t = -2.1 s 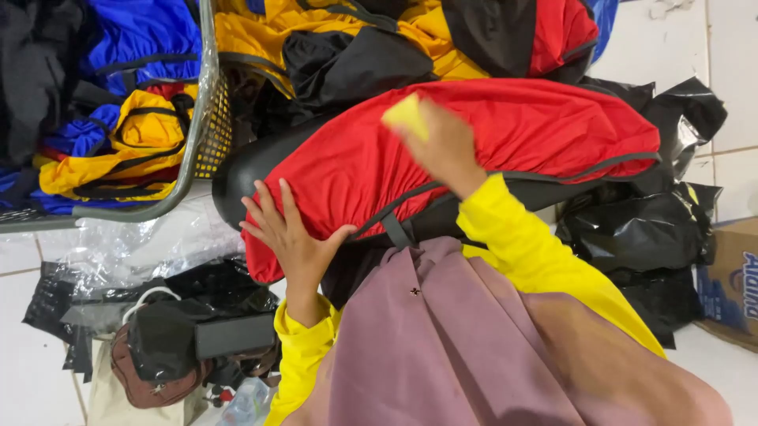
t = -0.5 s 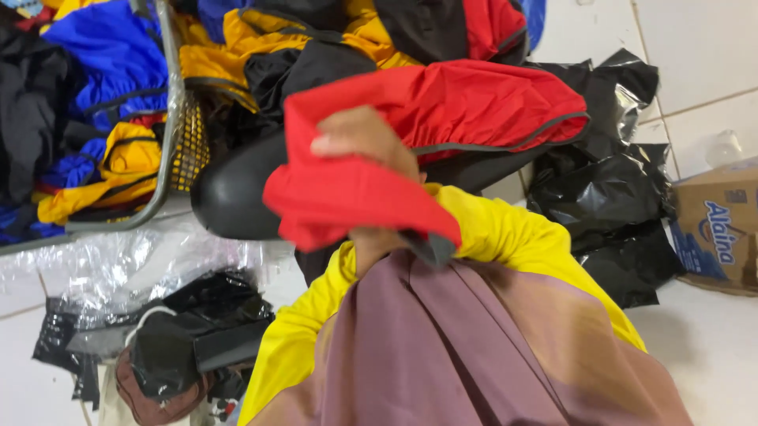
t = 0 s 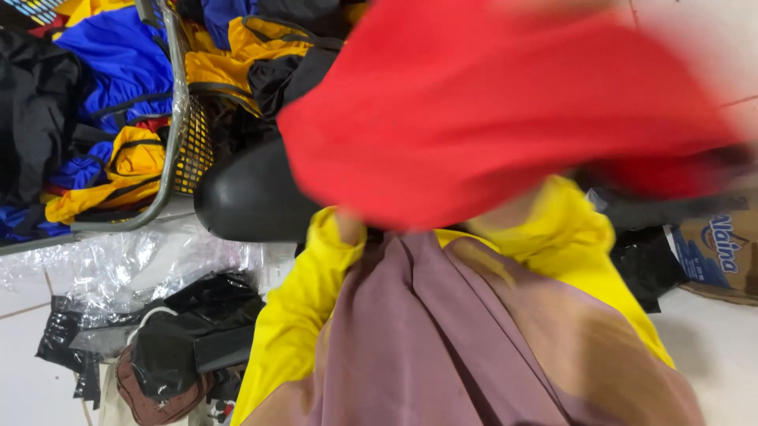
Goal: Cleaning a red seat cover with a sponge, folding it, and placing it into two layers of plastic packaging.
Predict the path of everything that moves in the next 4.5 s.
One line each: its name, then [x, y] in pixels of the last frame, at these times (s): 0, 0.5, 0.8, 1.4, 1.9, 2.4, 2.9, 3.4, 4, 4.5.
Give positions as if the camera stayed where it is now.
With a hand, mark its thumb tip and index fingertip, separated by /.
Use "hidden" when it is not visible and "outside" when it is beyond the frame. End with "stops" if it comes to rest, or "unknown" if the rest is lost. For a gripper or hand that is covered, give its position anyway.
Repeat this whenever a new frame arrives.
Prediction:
red seat cover: [486, 106] [365, 91] [392, 153] [372, 151] [367, 152] [366, 155] [362, 161] stops
yellow sponge: hidden hidden [598, 152] [618, 126] [556, 113] [595, 152] [498, 151] [474, 153] [408, 160] [415, 132]
left hand: [341, 153]/[323, 147] [229, 186]/[229, 167] [282, 226]/[294, 206] [233, 259]/[223, 213] [399, 177]/[400, 153] [421, 194]/[417, 174] [478, 209]/[492, 166] [448, 185]/[446, 167] [427, 180]/[421, 162] [428, 181]/[422, 155]

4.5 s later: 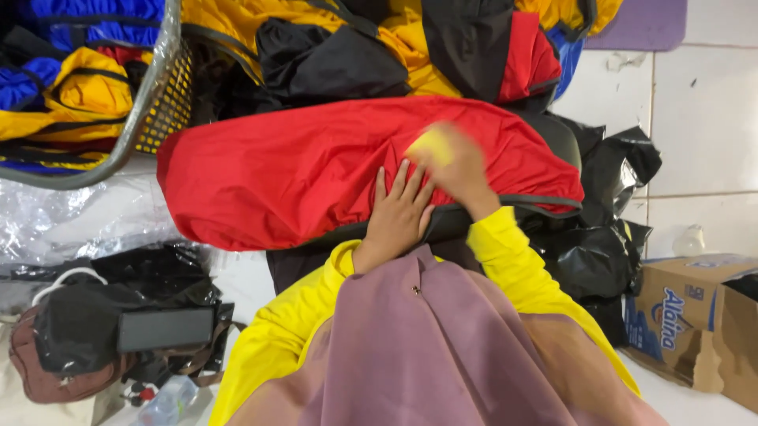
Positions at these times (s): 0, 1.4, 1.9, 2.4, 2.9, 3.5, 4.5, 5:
red seat cover: [361, 163] [365, 172] [366, 167] [358, 152] [350, 149] [355, 148] [383, 153] [394, 158]
yellow sponge: [431, 148] [593, 158] [385, 174] [337, 207] [294, 193] [231, 207] [448, 135] [583, 175]
left hand: [433, 205]/[434, 177] [190, 181]/[182, 192] [369, 225]/[364, 198] [334, 222]/[328, 217] [333, 224]/[325, 223] [326, 219]/[318, 218] [318, 220]/[313, 218] [279, 233]/[273, 235]
right hand: [417, 149]/[432, 125] [579, 153]/[604, 146] [376, 174]/[379, 149] [325, 210]/[324, 184] [282, 202]/[276, 173] [225, 209]/[224, 187] [428, 139]/[446, 122] [577, 175]/[591, 163]

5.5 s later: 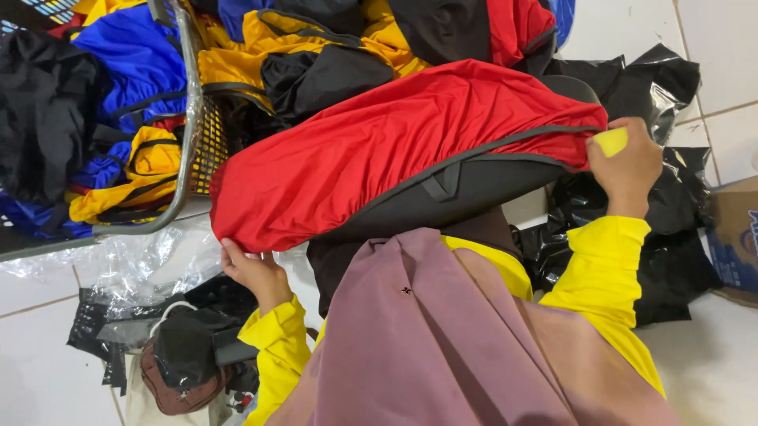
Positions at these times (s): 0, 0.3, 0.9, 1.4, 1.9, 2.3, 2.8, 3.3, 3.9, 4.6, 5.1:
red seat cover: [397, 142] [419, 144] [402, 149] [400, 149] [358, 163] [349, 168] [352, 164] [353, 166] [356, 162] [354, 165] [351, 166]
yellow sponge: [611, 142] [675, 134] [621, 178] [645, 150] [403, 182] [496, 134] [461, 152] [475, 117] [446, 143] [437, 149] [436, 146]
left hand: [225, 239]/[226, 241] [198, 243]/[186, 246] [373, 212]/[362, 196] [507, 205]/[508, 160] [500, 210]/[499, 181] [498, 222]/[505, 210] [448, 176]/[428, 140] [450, 176]/[423, 139] [430, 188]/[428, 169] [231, 251]/[233, 250] [232, 243]/[199, 259]
right hand: [591, 139]/[612, 127] [661, 123]/[676, 115] [653, 142]/[624, 154] [631, 118]/[666, 115] [393, 188]/[391, 166] [480, 129]/[480, 111] [440, 154]/[446, 131] [454, 121]/[464, 99] [432, 143]/[445, 117] [415, 153]/[433, 130] [417, 149]/[432, 130]

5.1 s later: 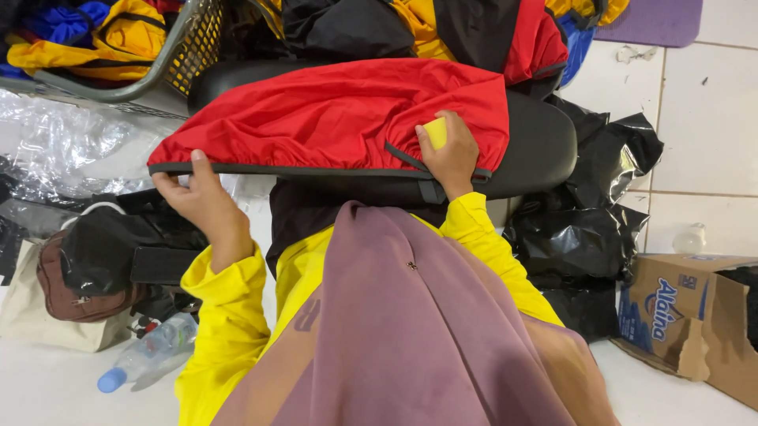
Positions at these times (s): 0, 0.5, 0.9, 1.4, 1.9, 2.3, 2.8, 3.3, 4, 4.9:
red seat cover: [349, 121] [386, 116] [384, 115] [394, 118] [389, 107] [395, 114] [395, 115] [402, 116] [408, 126] [382, 116]
yellow sponge: [435, 133] [433, 138] [432, 138] [305, 134] [272, 143] [315, 111] [390, 120] [509, 160] [512, 186] [432, 150]
left hand: [201, 154]/[160, 158] [397, 160]/[396, 136] [383, 161]/[384, 139] [388, 184]/[385, 167] [384, 182]/[384, 155] [386, 182]/[384, 157] [386, 184]/[392, 156] [396, 183]/[400, 157] [449, 207]/[464, 172] [423, 199]/[433, 182]
right hand: [416, 129]/[436, 116] [416, 131]/[435, 118] [414, 132]/[432, 117] [292, 137]/[296, 114] [258, 143]/[263, 120] [300, 110]/[310, 90] [377, 119]/[387, 99] [488, 150]/[518, 154] [481, 170]/[515, 171] [409, 144]/[428, 134]

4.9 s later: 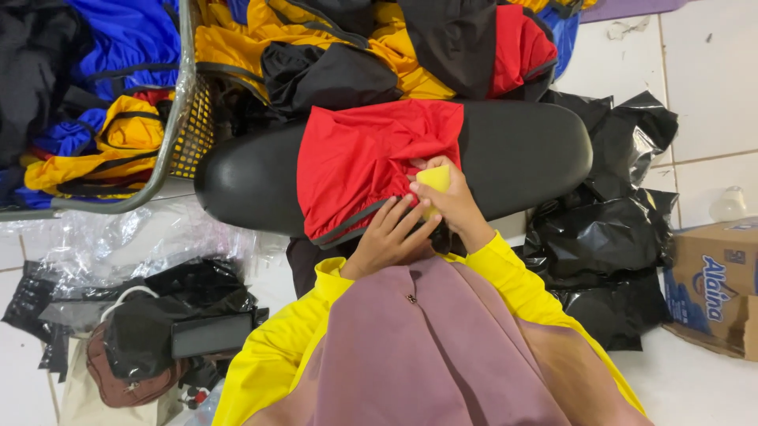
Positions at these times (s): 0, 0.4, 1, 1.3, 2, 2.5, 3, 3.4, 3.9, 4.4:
red seat cover: [377, 160] [380, 163] [381, 164] [382, 166] [376, 167] [389, 172] [371, 177] [362, 174] [356, 173] [355, 174]
yellow sponge: [434, 182] [456, 142] [444, 220] [461, 338] [471, 179] [470, 205] [413, 207] [389, 205] [416, 130] [424, 90]
left hand: [435, 235]/[441, 217] [417, 217]/[421, 208] [425, 229]/[423, 207] [438, 230]/[419, 211] [449, 242]/[441, 200] [430, 250]/[422, 201] [334, 213]/[300, 195] [313, 227]/[248, 207] [356, 210]/[335, 174] [345, 214]/[303, 180]
right hand: [409, 182]/[427, 167] [444, 148]/[441, 113] [424, 212]/[416, 184] [358, 371]/[399, 312] [449, 179]/[466, 141] [458, 187]/[477, 164] [395, 205]/[400, 183] [376, 201]/[367, 174] [392, 134]/[394, 111] [407, 94]/[415, 80]

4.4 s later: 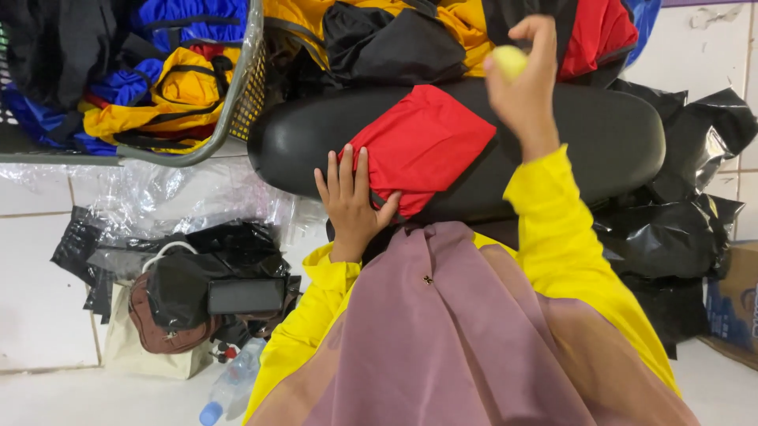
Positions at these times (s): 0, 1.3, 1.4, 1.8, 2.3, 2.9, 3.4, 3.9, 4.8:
red seat cover: [417, 148] [417, 127] [417, 133] [413, 135] [417, 140] [455, 102] [466, 140] [446, 135] [458, 135]
yellow sponge: [509, 63] [369, 169] [387, 161] [432, 148] [506, 112] [533, 116] [462, 129] [514, 99] [437, 151]
left hand: [401, 189]/[363, 150] [394, 185]/[356, 148] [395, 185]/[357, 146] [395, 187]/[356, 146] [375, 182]/[337, 147] [443, 181]/[445, 184] [438, 180]/[435, 149] [419, 173]/[407, 134] [418, 175]/[406, 134]
right hand: [488, 66]/[501, 50] [372, 167]/[372, 152] [388, 158]/[388, 146] [418, 151]/[423, 139] [501, 108]/[513, 96] [525, 108]/[544, 96] [458, 129]/[471, 100] [503, 102]/[519, 81] [430, 148]/[441, 123]

